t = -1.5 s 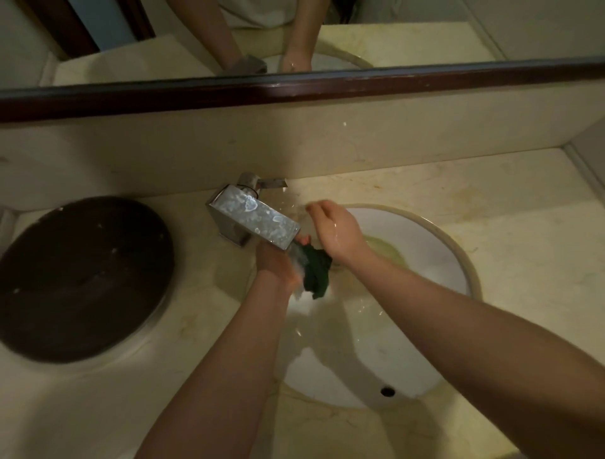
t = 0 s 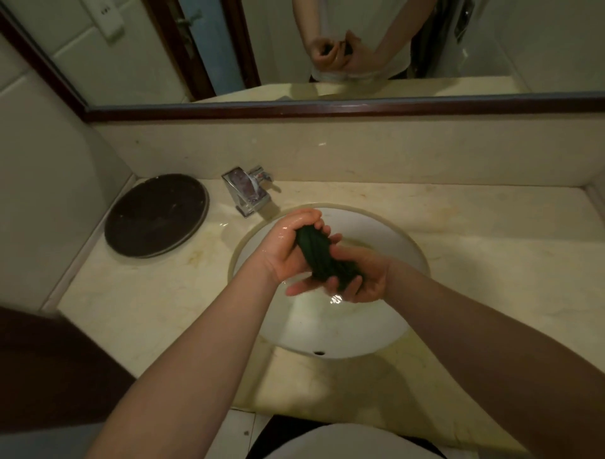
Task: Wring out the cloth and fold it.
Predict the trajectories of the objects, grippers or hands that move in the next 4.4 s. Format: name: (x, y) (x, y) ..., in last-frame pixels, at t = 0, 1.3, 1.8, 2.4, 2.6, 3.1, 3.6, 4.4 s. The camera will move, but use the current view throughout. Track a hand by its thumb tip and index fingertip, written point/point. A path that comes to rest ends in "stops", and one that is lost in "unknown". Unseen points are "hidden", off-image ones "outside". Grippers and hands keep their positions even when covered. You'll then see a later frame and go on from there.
dark green cloth: (323, 258) (336, 224) (329, 220) (314, 233) (318, 232) (329, 212) (329, 215) (320, 224)
left hand: (325, 217)/(318, 222) (335, 225)/(329, 195) (320, 212)/(317, 207) (318, 247)/(309, 245) (311, 265)/(306, 253) (316, 237)/(317, 183) (309, 200)/(312, 191) (304, 222)/(302, 220)
right hand: (326, 252)/(297, 271) (318, 221)/(330, 239) (332, 217)/(332, 232) (307, 208)/(329, 235) (304, 238)/(310, 233) (328, 200)/(329, 227) (325, 213)/(325, 230) (317, 210)/(322, 230)

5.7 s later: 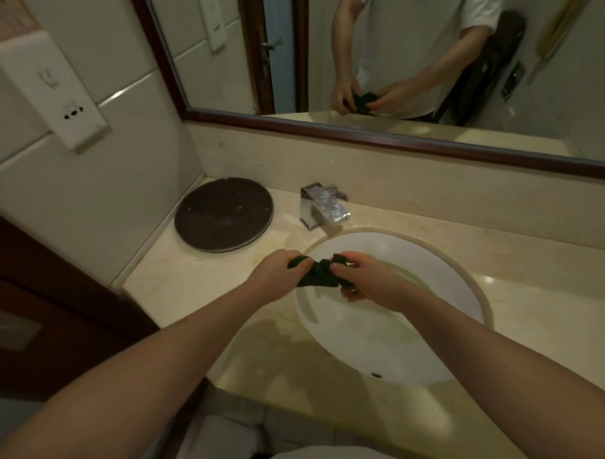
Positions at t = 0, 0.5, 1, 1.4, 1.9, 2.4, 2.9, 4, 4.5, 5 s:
dark green cloth: (320, 272) (246, 250) (202, 250) (218, 249) (214, 246) (218, 262) (206, 239) (183, 315) (223, 325) (237, 326)
left hand: (310, 261)/(308, 274) (241, 232)/(238, 235) (214, 194)/(201, 197) (226, 223)/(224, 206) (215, 205)/(200, 199) (211, 215)/(221, 202) (173, 173)/(171, 172) (109, 350)/(114, 340) (180, 291)/(184, 292) (209, 292)/(207, 275)
right hand: (331, 266)/(325, 267) (270, 207)/(278, 238) (248, 168)/(237, 188) (220, 173)/(226, 198) (242, 206)/(236, 192) (219, 210)/(218, 209) (269, 249)/(265, 251) (255, 367)/(258, 350) (271, 289)/(282, 294) (276, 290)/(284, 280)

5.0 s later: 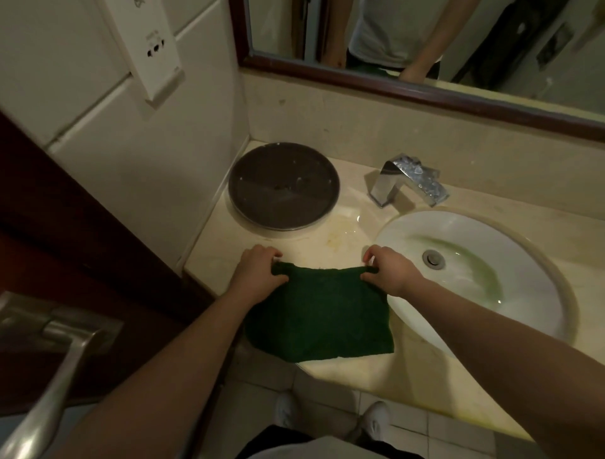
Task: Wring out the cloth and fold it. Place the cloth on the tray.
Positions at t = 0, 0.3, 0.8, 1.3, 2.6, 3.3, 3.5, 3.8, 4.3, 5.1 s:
dark green cloth: (321, 312) (313, 306) (313, 257) (312, 288) (271, 290) (263, 306) (262, 302) (259, 306) (259, 291) (264, 284)
left hand: (287, 275)/(280, 256) (277, 270)/(272, 268) (265, 288)/(274, 275) (260, 303)/(248, 294) (314, 305)/(274, 269) (225, 336)/(216, 330) (267, 321)/(232, 309) (222, 320)/(228, 319) (224, 304)/(213, 291) (242, 287)/(232, 275)
right hand: (362, 275)/(367, 263) (363, 268)/(368, 268) (386, 276)/(392, 274) (368, 275)/(382, 275) (275, 277)/(272, 239) (289, 304)/(288, 296) (284, 347)/(285, 318) (285, 350)/(279, 325) (284, 309)/(290, 317) (277, 282)/(286, 283)

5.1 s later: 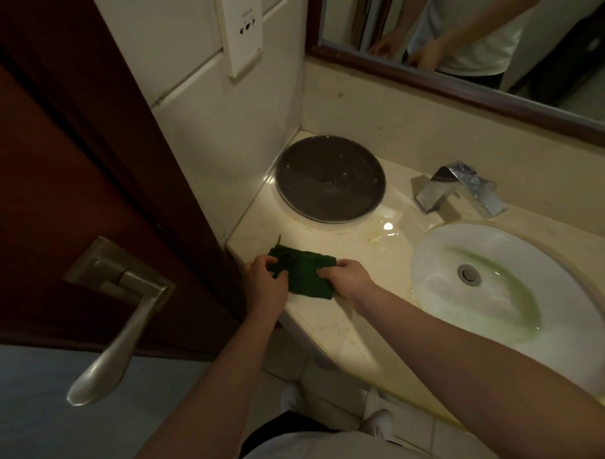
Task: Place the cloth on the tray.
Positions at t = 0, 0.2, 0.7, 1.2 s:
dark green cloth: (303, 272) (312, 262) (349, 205) (345, 195)
left hand: (283, 272)/(274, 258) (284, 261)/(266, 251) (327, 207)/(319, 200) (326, 193)/(314, 173)
right hand: (317, 272)/(325, 274) (324, 251)/(331, 248) (371, 188)/(377, 183) (370, 190)/(366, 179)

